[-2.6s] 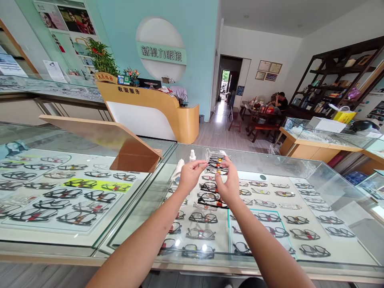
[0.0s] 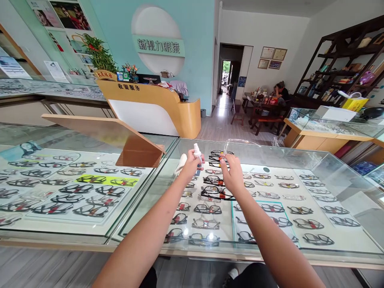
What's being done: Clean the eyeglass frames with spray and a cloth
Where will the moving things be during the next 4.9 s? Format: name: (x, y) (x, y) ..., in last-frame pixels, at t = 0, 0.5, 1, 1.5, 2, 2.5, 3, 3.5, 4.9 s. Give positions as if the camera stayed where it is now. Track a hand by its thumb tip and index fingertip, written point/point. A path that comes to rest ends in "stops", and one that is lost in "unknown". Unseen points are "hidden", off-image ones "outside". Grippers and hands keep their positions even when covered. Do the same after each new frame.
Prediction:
clear-framed eyeglasses: (227, 154) (218, 155) (212, 155) (225, 152) stops
small white spray bottle: (198, 155) (197, 160) (200, 161) (208, 163) (198, 156) (201, 158) (198, 155) (201, 151) (201, 151)
cream cleaning cloth: (181, 163) (181, 163) (181, 163) (181, 163) (181, 163) (181, 163) (181, 163) (184, 160) (208, 163)
left hand: (204, 162)/(198, 153) (196, 148)/(202, 163) (203, 154)/(206, 163) (212, 161)/(211, 168) (202, 157)/(201, 156) (203, 160)/(201, 157) (199, 159)/(196, 153) (188, 165)/(185, 159) (205, 151)/(201, 153)
right hand: (223, 160)/(218, 157) (219, 163)/(211, 161) (213, 167)/(205, 167) (225, 157)/(216, 156) stops

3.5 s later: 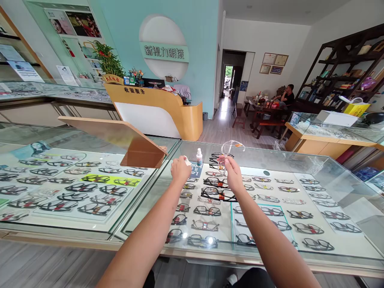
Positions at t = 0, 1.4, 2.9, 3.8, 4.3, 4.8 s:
clear-framed eyeglasses: (227, 154) (226, 153) (231, 152) (219, 157) (215, 161) (212, 165)
cream cleaning cloth: (185, 162) (207, 164) (210, 163) (208, 157) (207, 156) (209, 158)
left hand: (189, 167)/(187, 160) (206, 153)/(202, 155) (209, 169)/(211, 158) (202, 153)/(206, 151) (206, 159)/(206, 153) (208, 156)/(206, 157)
right hand: (226, 159)/(218, 158) (225, 160)/(217, 158) (230, 157)/(222, 157) (220, 163)/(213, 166) (216, 165)/(209, 170) (212, 168)/(205, 173)

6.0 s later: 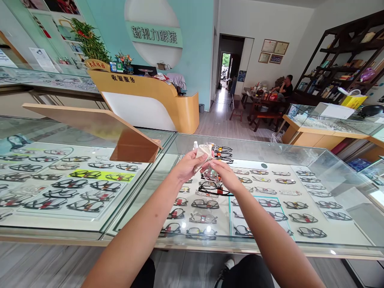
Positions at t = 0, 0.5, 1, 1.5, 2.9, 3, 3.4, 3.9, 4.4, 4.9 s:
clear-framed eyeglasses: (207, 160) (207, 159) (207, 159) (208, 160) (208, 159) (207, 159) (209, 158) (209, 160) (209, 160) (222, 148)
cream cleaning cloth: (204, 154) (204, 153) (203, 154) (204, 153) (205, 153) (204, 154) (207, 152) (206, 154) (206, 156) (210, 159)
left hand: (210, 155)/(211, 154) (211, 157)/(209, 155) (211, 153)/(205, 156) (204, 149)/(207, 156) (213, 157)/(209, 153) (211, 154)/(206, 156) (210, 156)/(210, 152) (206, 150)/(208, 154) (205, 148)/(206, 157) (209, 151)/(213, 156)
right hand: (209, 162)/(202, 169) (209, 162)/(204, 171) (208, 164)/(204, 173) (210, 162)/(205, 171) (210, 163)/(206, 172) (209, 165)/(205, 173) (214, 160)/(209, 171) (213, 161)/(208, 171) (209, 163)/(205, 172) (227, 152)/(218, 156)

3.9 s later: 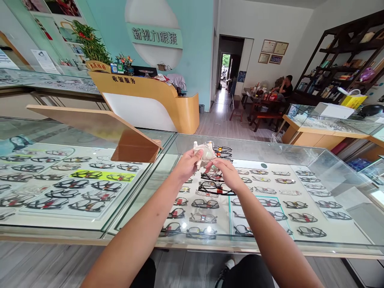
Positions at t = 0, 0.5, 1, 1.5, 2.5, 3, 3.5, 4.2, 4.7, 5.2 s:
clear-framed eyeglasses: (209, 159) (208, 159) (222, 148) (218, 149) stops
cream cleaning cloth: (206, 154) (205, 155) (210, 158) (214, 166) (216, 165) (215, 166) (215, 164) (214, 164) (212, 164) (213, 168)
left hand: (205, 150)/(208, 153) (204, 147)/(206, 156) (208, 150)/(212, 155) (216, 158)/(216, 167) (220, 168)/(220, 164) (216, 159)/(217, 163) (217, 165)/(217, 162) (221, 168)/(219, 162) (221, 163)/(218, 160) (216, 157)/(217, 157)
right hand: (213, 160)/(207, 170) (209, 162)/(204, 172) (226, 151)/(218, 155) (220, 154)/(211, 156) (221, 153)/(212, 155) (219, 153)/(211, 155) (221, 153)/(213, 154) (219, 154)/(211, 154) (219, 154)/(209, 153) (218, 155)/(207, 158)

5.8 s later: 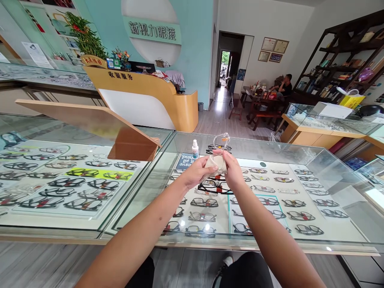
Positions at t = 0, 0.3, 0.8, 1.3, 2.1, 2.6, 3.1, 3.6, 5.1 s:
clear-framed eyeglasses: (220, 147) (219, 147) (218, 148) (218, 149) (219, 149) (218, 149) (218, 149) (232, 146) (226, 167)
cream cleaning cloth: (215, 163) (215, 163) (212, 167) (214, 167) (214, 167) (213, 165) (214, 167) (192, 156) (173, 166)
left hand: (221, 168)/(221, 161) (223, 172)/(220, 162) (221, 162)/(219, 157) (217, 157)/(218, 163) (217, 156)/(220, 165) (224, 167)/(220, 161) (217, 156)/(219, 162) (197, 141)/(193, 151) (218, 166)/(214, 146)
right hand: (223, 151)/(214, 153) (222, 152)/(212, 153) (218, 153)/(209, 157) (220, 153)/(210, 156) (218, 154)/(210, 155) (220, 152)/(211, 153) (219, 152)/(211, 154) (237, 143)/(228, 147) (227, 157)/(220, 173)

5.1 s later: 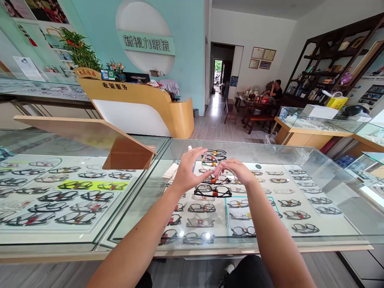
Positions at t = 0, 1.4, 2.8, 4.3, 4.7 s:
clear-framed eyeglasses: (219, 171) (207, 154) (208, 153) stops
left hand: (213, 170)/(208, 151) (202, 160)/(187, 149) stops
right hand: (220, 161)/(214, 177) (212, 160)/(224, 147) (213, 160)/(225, 146) (214, 160)/(227, 147) (214, 160)/(228, 146)

